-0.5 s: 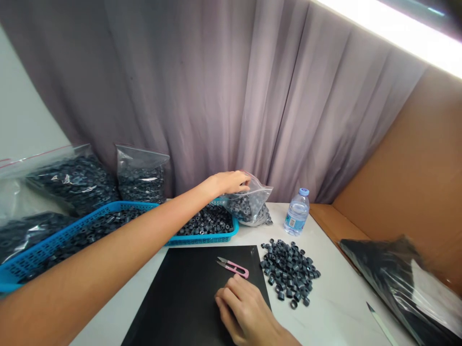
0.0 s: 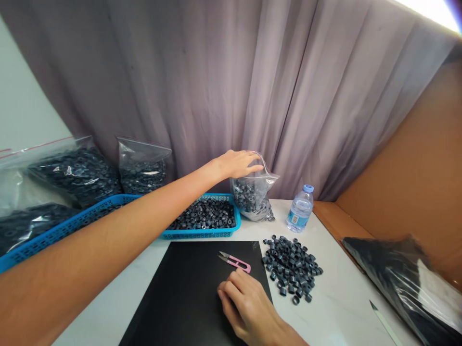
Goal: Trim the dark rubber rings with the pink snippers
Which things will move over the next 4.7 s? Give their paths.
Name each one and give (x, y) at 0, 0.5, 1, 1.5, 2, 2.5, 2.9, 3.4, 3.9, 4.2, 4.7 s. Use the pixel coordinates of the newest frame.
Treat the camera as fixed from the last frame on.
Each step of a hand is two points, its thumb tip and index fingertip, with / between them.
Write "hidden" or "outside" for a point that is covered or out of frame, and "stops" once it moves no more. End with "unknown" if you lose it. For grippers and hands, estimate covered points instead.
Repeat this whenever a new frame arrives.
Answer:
pink snippers: (235, 261) (235, 261) (235, 261) (235, 261) (235, 261) (235, 261) (235, 261) (235, 261) (233, 264) (242, 261) (249, 260)
bunch of dark rubber rings: hidden hidden hidden (203, 198) (200, 198) (195, 196) (201, 222) (211, 267) (208, 262) (205, 265) (201, 265)
left hand: (261, 168)/(263, 161) (209, 190)/(209, 188) (211, 211)/(209, 204) (210, 200)/(208, 193) (207, 196)/(203, 200) (203, 195)/(200, 197) (208, 221)/(204, 229) (218, 270)/(216, 268) (212, 267)/(214, 253) (212, 267)/(215, 253) (206, 264)/(206, 249)
right hand: (225, 294)/(221, 298) (224, 296)/(221, 302) (224, 296)/(221, 302) (224, 293)/(222, 300) (226, 296)/(223, 300) (227, 294)/(223, 300) (227, 295)/(221, 300) (227, 296)/(222, 301) (233, 287)/(224, 277) (239, 277)/(236, 262) (244, 257)/(241, 254)

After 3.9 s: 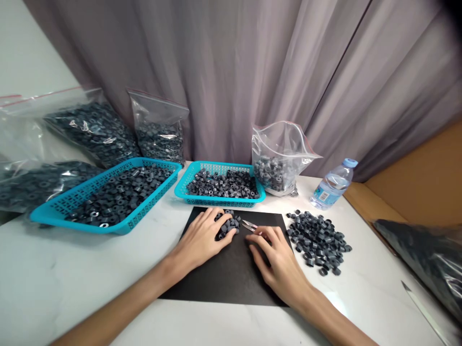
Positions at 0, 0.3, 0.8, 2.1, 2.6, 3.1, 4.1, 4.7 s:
pink snippers: (256, 229) (264, 227) (269, 226) (272, 232) stops
bunch of dark rubber rings: (227, 225) (225, 227) (223, 227) (224, 234) (224, 236) (225, 237) (231, 239) (230, 238)
left hand: (232, 230)/(233, 217) (233, 229)/(234, 217) (227, 226)/(226, 213) (223, 220)/(223, 210) (227, 228)/(230, 221) (224, 223)/(226, 216) (236, 275)/(235, 218) (239, 264)/(232, 219)
right hand: (255, 248)/(246, 239) (260, 241)/(256, 227) (264, 223)/(260, 221) (238, 221)/(223, 215) (242, 218)/(229, 219) (234, 217)/(223, 214) (251, 240)/(238, 219) (246, 248)/(233, 220)

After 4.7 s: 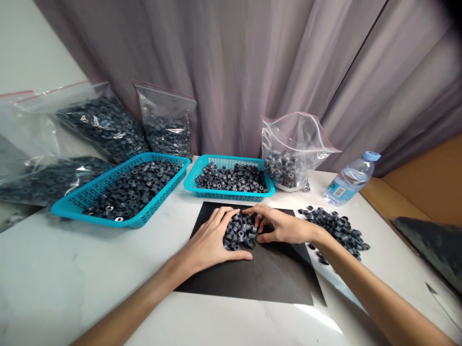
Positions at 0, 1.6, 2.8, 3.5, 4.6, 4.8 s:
handful of dark rubber rings: hidden hidden hidden (249, 178) (229, 203) (231, 217)
left hand: (251, 258)/(243, 213) (244, 244)/(245, 211) (237, 168)/(235, 161) (261, 176)/(261, 168) (231, 200)/(229, 209) (235, 214)/(233, 220)
right hand: (258, 242)/(243, 214) (270, 188)/(268, 194) (288, 175)/(283, 178) (286, 175)/(283, 181) stops

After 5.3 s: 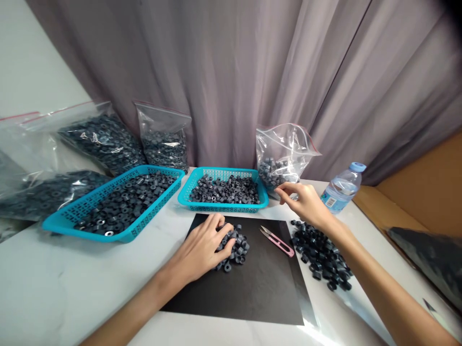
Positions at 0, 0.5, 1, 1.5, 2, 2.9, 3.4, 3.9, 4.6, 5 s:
clear zip bag partly filled with rubber rings: (282, 161) (282, 161) (282, 161) (282, 161) (284, 161) hidden hidden (283, 152) (283, 151) (282, 147)
bunch of dark rubber rings: (228, 248) (229, 247) (227, 248) (223, 248) (222, 251) (216, 248) (218, 244) stops
left hand: (232, 238)/(231, 236) (231, 241)/(237, 229) (228, 234)/(234, 225) (225, 225)/(229, 216) (226, 230)/(230, 223) (225, 229)/(224, 225) (222, 224)/(220, 221) (219, 220)/(221, 207) (219, 219)/(224, 209) (219, 217)/(225, 207)
right hand: (278, 190)/(278, 198) (278, 189)/(277, 198) (277, 189)/(277, 197) (282, 187)/(283, 184) (285, 186)/(303, 178) unknown

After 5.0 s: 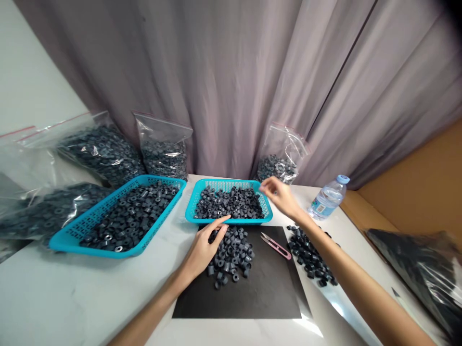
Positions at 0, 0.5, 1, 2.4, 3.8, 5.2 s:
left hand: (226, 227)/(230, 217) (231, 234)/(235, 218) (232, 235)/(236, 219) (248, 254)/(249, 254) (242, 248)/(246, 249) (249, 288)/(254, 284)
right hand: (262, 188)/(262, 184) (251, 208)/(248, 202) (256, 203)/(254, 202) (258, 260)/(253, 254) (269, 255)/(267, 253) (264, 261)/(261, 263)

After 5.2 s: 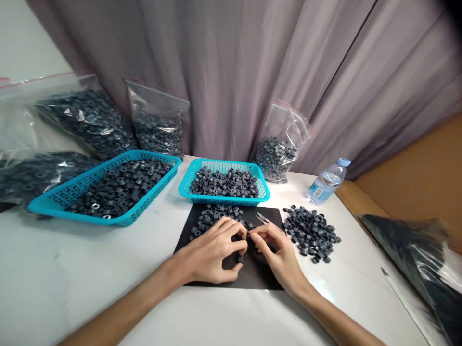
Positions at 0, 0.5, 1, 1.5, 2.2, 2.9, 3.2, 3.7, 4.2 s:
single dark rubber ring: hidden (240, 229) (247, 230) (247, 227) (251, 230) (253, 228) stops
single dark rubber ring: hidden hidden (254, 233) (253, 232) (257, 238) (264, 237) (267, 238) (261, 234) (263, 228)
left hand: (238, 261)/(243, 258) (239, 230)/(235, 234) (246, 229)/(250, 230) (247, 232)/(250, 223) (250, 237)/(252, 230) (250, 230)/(258, 222) stops
right hand: (255, 236)/(251, 239) (254, 243)/(252, 232) (259, 242)/(256, 236) (260, 242)/(259, 234) (260, 247)/(261, 238) (266, 245)/(266, 235) (270, 247)/(267, 234) (267, 241)/(265, 234) (267, 235)/(266, 230)

